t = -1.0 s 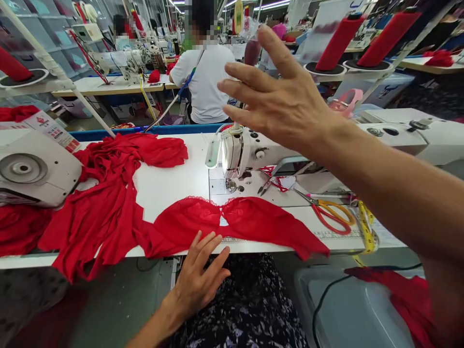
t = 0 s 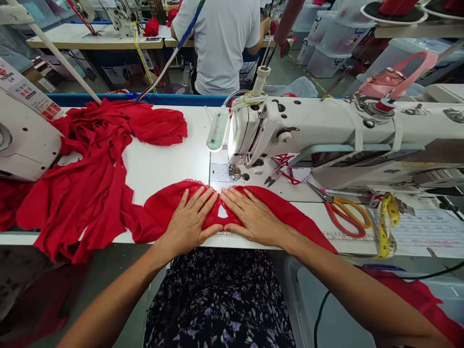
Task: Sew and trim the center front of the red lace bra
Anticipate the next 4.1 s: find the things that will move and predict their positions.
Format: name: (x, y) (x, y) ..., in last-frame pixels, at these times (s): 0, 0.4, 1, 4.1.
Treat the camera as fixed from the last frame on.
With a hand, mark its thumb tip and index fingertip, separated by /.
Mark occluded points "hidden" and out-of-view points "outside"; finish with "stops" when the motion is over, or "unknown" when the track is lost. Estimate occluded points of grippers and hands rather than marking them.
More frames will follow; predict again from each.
yellow and white measuring tape: (386, 224) (386, 224) (386, 224) (272, 266)
left hand: (221, 226)/(218, 194) (220, 226)/(218, 194) (220, 225)/(218, 193) (248, 294)/(242, 307)
right hand: (225, 228)/(219, 195) (223, 229)/(218, 195) (267, 245)/(266, 213) (290, 272)/(276, 249)

